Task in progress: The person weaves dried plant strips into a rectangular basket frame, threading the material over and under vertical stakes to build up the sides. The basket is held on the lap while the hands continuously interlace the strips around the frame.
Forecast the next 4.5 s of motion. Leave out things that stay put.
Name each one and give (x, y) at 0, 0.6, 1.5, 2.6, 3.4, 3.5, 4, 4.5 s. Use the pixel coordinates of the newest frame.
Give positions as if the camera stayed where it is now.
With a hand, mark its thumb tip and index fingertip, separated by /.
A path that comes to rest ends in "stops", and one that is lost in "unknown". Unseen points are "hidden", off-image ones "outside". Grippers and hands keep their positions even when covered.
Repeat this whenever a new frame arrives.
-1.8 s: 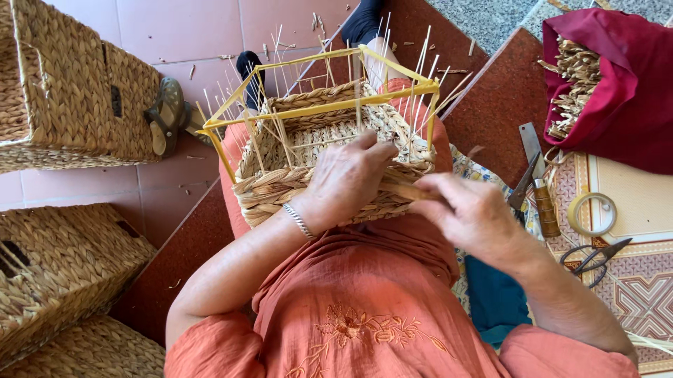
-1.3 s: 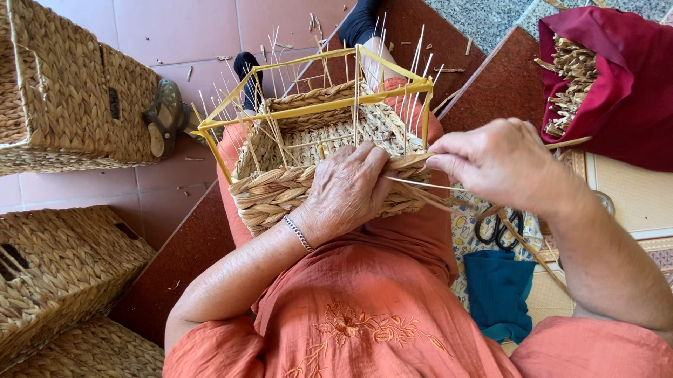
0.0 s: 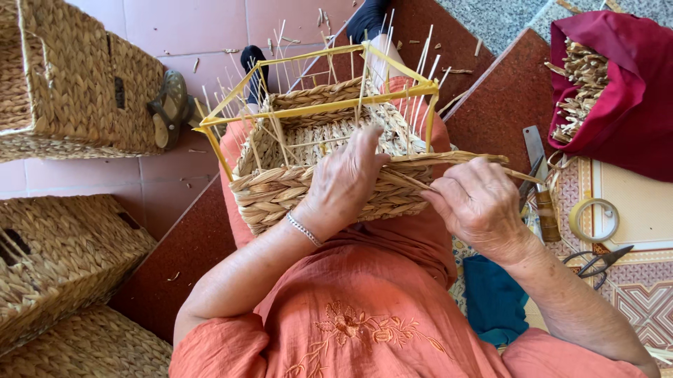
woven basket with yellow frame: (324, 147) (320, 146) (321, 150) (317, 149) (324, 146) (322, 146) (345, 128) (338, 140)
left hand: (385, 155)/(375, 130) (396, 193)/(408, 163) (395, 159)/(393, 146) (398, 151)/(391, 123) (364, 193)/(372, 173) (333, 200)/(340, 184) (314, 163)/(295, 140) (304, 179)/(291, 161)
right hand: (427, 194)/(438, 189) (428, 185)/(425, 170) (423, 169)/(441, 172) (445, 139)/(449, 131) (477, 127)/(455, 114) (445, 135)/(438, 127) (540, 87)/(529, 93) (542, 114)/(524, 127)

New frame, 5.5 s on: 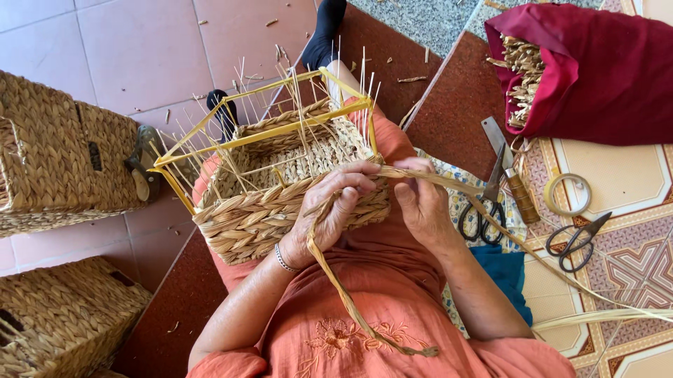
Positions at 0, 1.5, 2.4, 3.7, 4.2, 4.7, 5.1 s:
woven basket with yellow frame: (286, 170) (285, 164) (288, 159) (283, 157) (285, 157) (287, 159) (292, 166)
left hand: (354, 188)/(368, 188) (372, 148)/(359, 113) (224, 222)/(236, 212) (362, 197)/(361, 189) (307, 181)/(314, 166) (303, 161)/(305, 154) (296, 188)/(295, 181)
right hand: (397, 185)/(399, 169) (377, 151)/(381, 135) (368, 161)/(385, 134) (371, 155)/(366, 149) (362, 175)/(363, 167) (350, 124)/(363, 98) (489, 84)/(485, 92)

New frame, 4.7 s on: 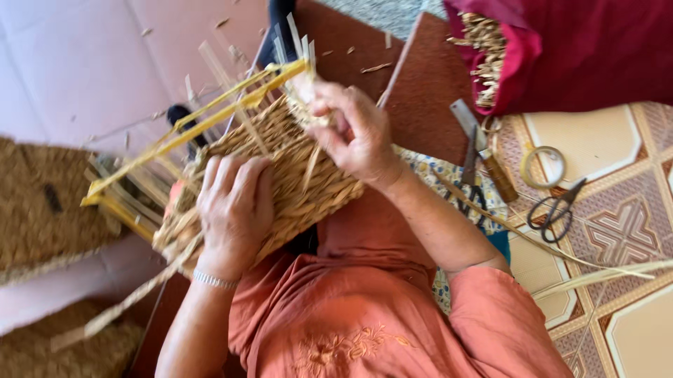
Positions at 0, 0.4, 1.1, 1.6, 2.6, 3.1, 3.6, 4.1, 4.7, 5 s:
woven basket with yellow frame: (247, 173) (254, 179) (256, 178) (253, 179) (253, 164) (248, 162) (237, 159) (246, 159) (243, 156) (239, 155)
long dried plant strip: hidden hidden hidden (486, 84) (312, 231) (183, 184) (120, 199) (130, 228) (137, 309) (150, 313)
pair of dried plant strips: hidden hidden hidden hidden (421, 151) (395, 134) stops
left hand: (266, 171)/(266, 164) (264, 201)/(260, 194) (269, 204)/(266, 196) (269, 196)/(268, 188) (232, 229)/(243, 218) (42, 254)/(29, 234) (317, 150)/(311, 141) (292, 214)/(285, 187) (294, 144)/(288, 132) (292, 159)/(293, 155)
right hand: (310, 124)/(318, 95) (451, 58)/(448, 67) (485, 61)/(489, 60) (418, 104)/(427, 113) (401, 200)/(401, 183) (326, 138)/(322, 114) (339, 152)/(343, 146) (315, 117)/(304, 119) (323, 138)/(310, 132) (312, 135)/(301, 126)

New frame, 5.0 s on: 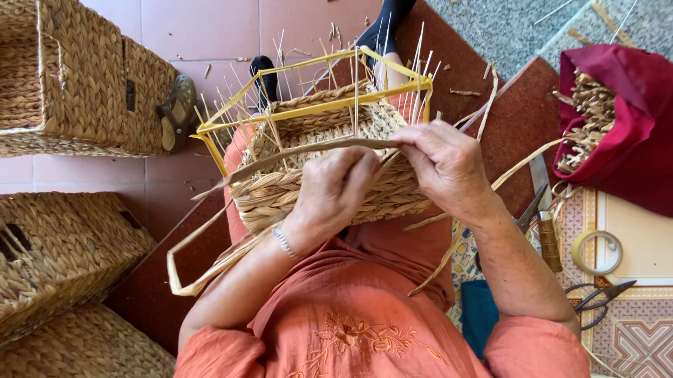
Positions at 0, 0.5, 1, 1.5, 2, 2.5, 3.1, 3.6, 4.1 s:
woven basket with yellow frame: (324, 139) (324, 143) (337, 159) (333, 145) (333, 145) (333, 145) (333, 145) (334, 133) (333, 129)
long dried plant strip: (216, 270) (205, 265) (225, 281) (247, 292) (247, 292) (247, 292) (247, 292) hidden hidden
pair of dried plant strips: (496, 184) (496, 184) (496, 184) (497, 219) (478, 239) (429, 257) (336, 227) (199, 183) (249, 156)
left hand: (370, 163)/(373, 159) (310, 184)/(319, 164) (311, 182)/(312, 174) (326, 198)/(325, 191) (429, 252)/(434, 222) (403, 208)/(421, 187) unknown
right hand: (399, 147)/(394, 135) (381, 148)/(386, 148) (478, 192)/(477, 182) (451, 232)/(455, 222) (440, 275)/(432, 260) (424, 269)/(417, 271) (445, 177)/(441, 166) (398, 136)/(405, 133) (407, 157)/(412, 151)

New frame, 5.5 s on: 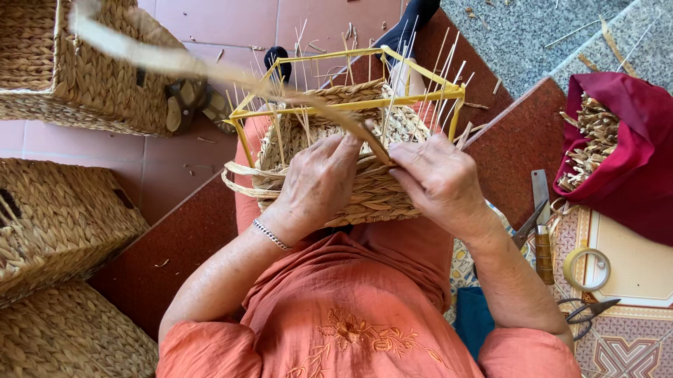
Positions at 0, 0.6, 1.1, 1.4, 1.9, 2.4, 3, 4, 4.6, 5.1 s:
pair of dried plant strips: (273, 92) (336, 75) (275, 167) (305, 105) (288, 147) (275, 128) (266, 138) (253, 186) (244, 180) (250, 179)
left hand: (348, 157)/(363, 122) (385, 118)/(375, 114) (361, 165)/(366, 151) (388, 152)/(391, 111) (347, 185)/(365, 182) (355, 199)/(298, 121) (346, 186)/(340, 171) (331, 220)/(330, 194) (337, 227)/(348, 205) (341, 167)/(343, 159)
right hand: (395, 169)/(393, 154) (406, 162)/(404, 148) (397, 151)/(397, 145) (404, 158)/(400, 149) (389, 153)/(394, 143) (391, 163)/(386, 153) (386, 152)/(397, 153) (377, 156)/(365, 147) (374, 161)/(379, 149) (375, 149)/(372, 143)

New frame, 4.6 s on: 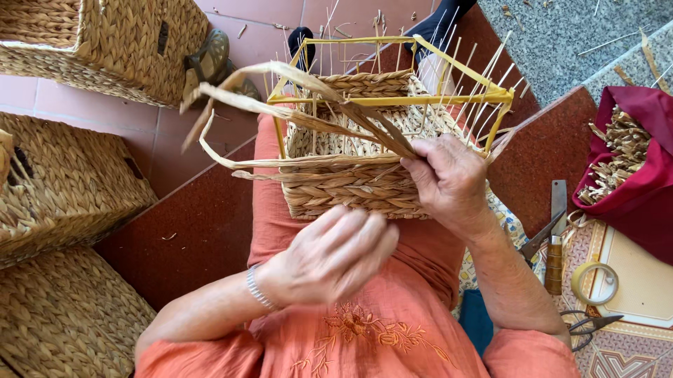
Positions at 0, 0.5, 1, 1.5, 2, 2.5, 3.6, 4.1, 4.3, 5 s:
pair of dried plant strips: (279, 163) (272, 162) (265, 162) (259, 161) (264, 164) (263, 165) (256, 167) (255, 170) (249, 171) (246, 188)
left hand: (367, 221)/(383, 200) (365, 159)/(368, 151) (372, 158)/(375, 149) (381, 148)/(382, 152) (383, 153)/(386, 152) (373, 168)/(389, 149) (381, 167)/(376, 148) (362, 161)/(359, 156) (333, 170)/(323, 153) (328, 194)/(320, 180)
right hand: (403, 157)/(412, 146) (405, 145)/(405, 139) (382, 169)/(397, 156) (395, 165)/(411, 140) (422, 141)/(425, 126) (404, 158)/(401, 151) (486, 169)/(503, 129) (410, 156)/(416, 142) (407, 146)/(423, 133) (510, 138)/(483, 142)

